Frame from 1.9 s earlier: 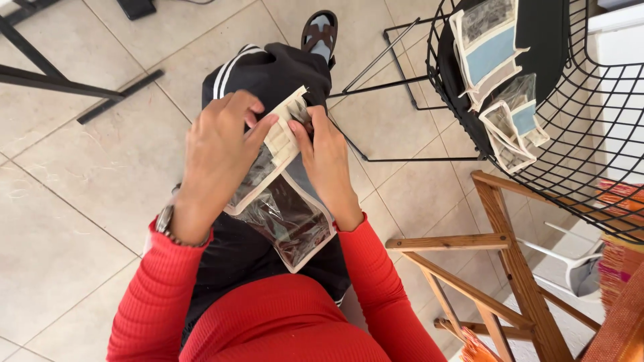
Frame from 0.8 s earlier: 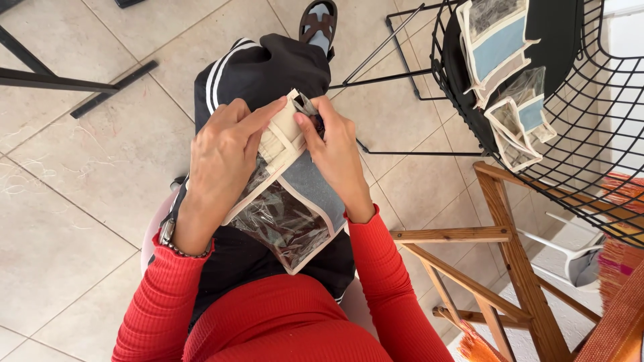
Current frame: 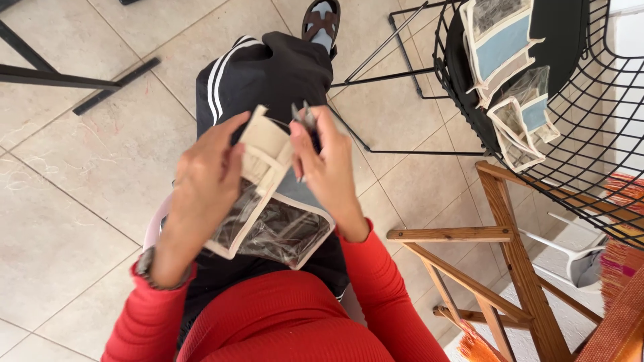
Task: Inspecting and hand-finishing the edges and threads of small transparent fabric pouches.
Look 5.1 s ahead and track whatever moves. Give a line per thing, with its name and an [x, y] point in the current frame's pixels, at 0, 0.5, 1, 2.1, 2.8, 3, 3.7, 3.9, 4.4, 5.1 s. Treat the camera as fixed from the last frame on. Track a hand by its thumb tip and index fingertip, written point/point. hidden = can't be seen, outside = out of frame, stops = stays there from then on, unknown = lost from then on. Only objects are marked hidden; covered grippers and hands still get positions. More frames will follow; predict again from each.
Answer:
black metal thread snips: [305, 121] [257, 139] [255, 141] [259, 159] stops
left hand: [238, 147]/[251, 113] [241, 119]/[247, 125] [237, 121]/[241, 121] [227, 160]/[235, 157] [231, 153]/[240, 155] [230, 154]/[240, 158] [231, 157]/[241, 158] [230, 155]/[242, 155] [234, 152]/[244, 153] [236, 153]/[246, 155]
right hand: [297, 126]/[292, 128] [260, 132]/[250, 149] [259, 131]/[247, 149] [246, 157]/[245, 173] [250, 155]/[251, 172] stops

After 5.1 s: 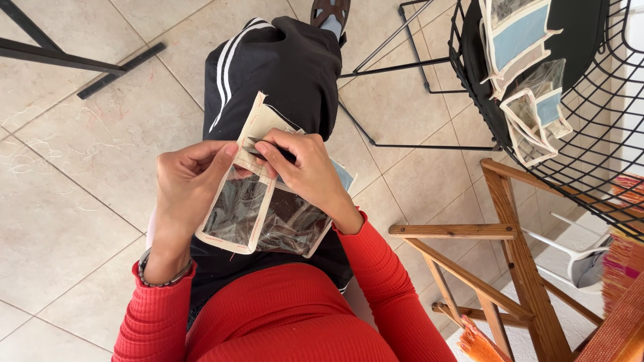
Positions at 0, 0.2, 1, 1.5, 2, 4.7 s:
clear pouch with cream trim and blue panel: [267, 192] [268, 192] [268, 192] [270, 192] [268, 190] [271, 157]
black metal thread snips: [272, 151] [272, 151] [267, 144] [277, 139] [272, 126] outside
left hand: [243, 143]/[254, 145] [241, 145]/[252, 145] [242, 145]/[255, 145] [243, 147]/[257, 144] [237, 145]/[252, 142] [188, 131]/[168, 101]
right hand: [258, 144]/[258, 166] [258, 145]/[258, 166] [242, 148]/[244, 134] [247, 147]/[250, 136] [265, 133]/[265, 119] outside

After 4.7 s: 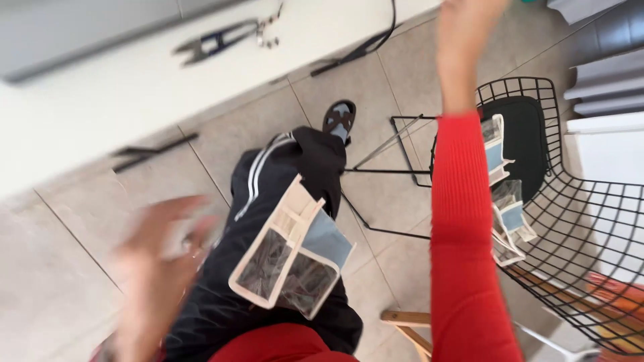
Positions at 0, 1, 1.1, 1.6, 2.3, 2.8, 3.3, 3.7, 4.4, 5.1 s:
clear pouch with cream trim and blue panel: [290, 246] [284, 256] [282, 256] [283, 256] [288, 257] stops
pink tweezers: hidden [318, 212] [330, 201] [315, 202] [324, 193] [324, 190] [332, 188] [326, 201] [353, 182] [319, 206]
left hand: [228, 221]/[218, 197] [273, 230]/[275, 217] [272, 230]/[274, 214] [271, 229]/[276, 203] [267, 234]/[281, 196] [266, 235]/[281, 194] [266, 236]/[284, 194] [267, 235]/[284, 193] [267, 236]/[285, 195] [268, 236]/[283, 200]
right hand: outside/[451, 2] [299, 208]/[302, 207] [311, 200]/[313, 199] [300, 202]/[303, 200] [311, 193]/[313, 190] [309, 190]/[312, 189] [316, 188]/[318, 187] [307, 202]/[309, 200] [338, 179]/[339, 180] [304, 199]/[307, 201]

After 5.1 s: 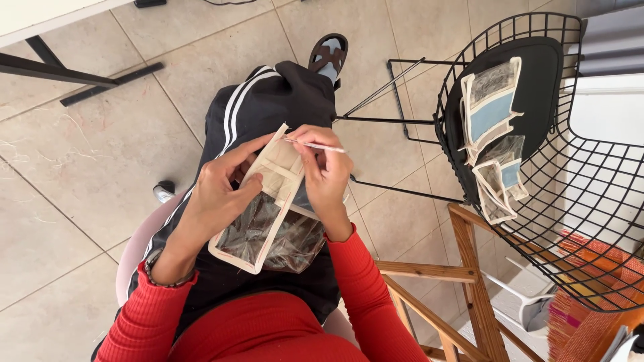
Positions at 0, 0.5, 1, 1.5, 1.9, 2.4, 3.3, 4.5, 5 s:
clear pouch with cream trim and blue panel: [278, 206] [277, 203] [278, 208] [278, 208] [278, 208] [277, 211] [266, 239] [250, 238] [248, 238]
pink tweezers: [315, 146] [319, 158] [311, 175] [347, 186] [343, 194] [302, 177] [310, 168] [281, 168] [279, 172]
left hand: [256, 179]/[273, 139] [269, 154]/[267, 157] [277, 174]/[274, 167] [59, 166]/[45, 162] outside/[2, 161] [270, 238]/[250, 218] [251, 169]/[254, 159] [233, 179]/[236, 167] [240, 176]/[236, 170]
right hand: [298, 138]/[301, 140] [304, 156]/[305, 157] [285, 172]/[293, 169] [329, 184]/[336, 178] [328, 189]/[338, 185] [283, 173]/[291, 171] [285, 164]/[293, 161] [262, 166]/[270, 164] [255, 172]/[266, 167]

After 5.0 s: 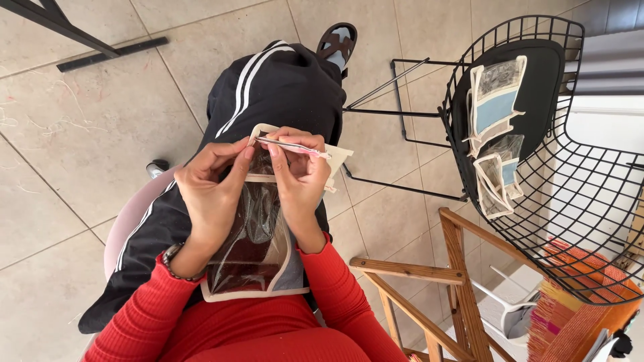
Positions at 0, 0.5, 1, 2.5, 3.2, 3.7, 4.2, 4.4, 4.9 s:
clear pouch with cream trim and blue panel: [260, 209] [263, 210] [263, 210] [263, 211] [261, 209] [275, 206] [277, 191] [267, 204] [244, 212]
pink tweezers: [294, 147] [297, 154] [299, 153] [294, 146] [293, 147] [315, 132] [330, 114] [357, 133] [324, 166]
left hand: [255, 148]/[251, 141] [255, 148]/[252, 143] [258, 148]/[254, 145] [255, 150]/[242, 147] [248, 133]/[246, 140] [271, 174]/[251, 142] [276, 146]/[277, 145] [273, 150]/[281, 153] [273, 162]/[277, 165]
right hand: [270, 144]/[281, 140] [274, 148]/[288, 148] [277, 144]/[290, 148] [270, 143]/[281, 142] [269, 143]/[279, 143] [296, 126]/[305, 130] [312, 107]/[323, 112] [336, 125]/[346, 127] [304, 159]/[315, 157]

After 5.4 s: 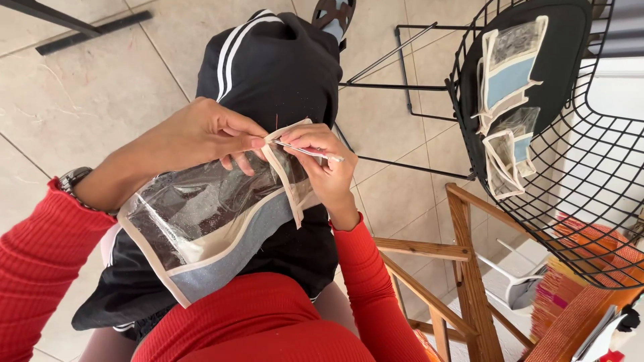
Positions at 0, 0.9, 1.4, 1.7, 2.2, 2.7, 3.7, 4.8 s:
clear pouch with cream trim and blue panel: [226, 209] [230, 208] [229, 209] [230, 208] [240, 215] [247, 207] [259, 206] [262, 200]
pink tweezers: [309, 152] [316, 138] [313, 137] [319, 129] [319, 145] [349, 143] [330, 135] [337, 143]
left hand: [262, 144]/[278, 147] [261, 142]/[278, 146] [259, 144]/[273, 150] [256, 141]/[271, 151] [277, 152]/[255, 148] [270, 137]/[269, 146] [276, 135]/[277, 142] [289, 140]/[287, 134]
right hand: [283, 143]/[292, 146] [293, 133]/[302, 133] [291, 135]/[300, 134] [295, 130]/[305, 128] [299, 139]/[306, 141] [330, 137]/[339, 138] [319, 131]/[321, 128] [322, 138]/[330, 135]

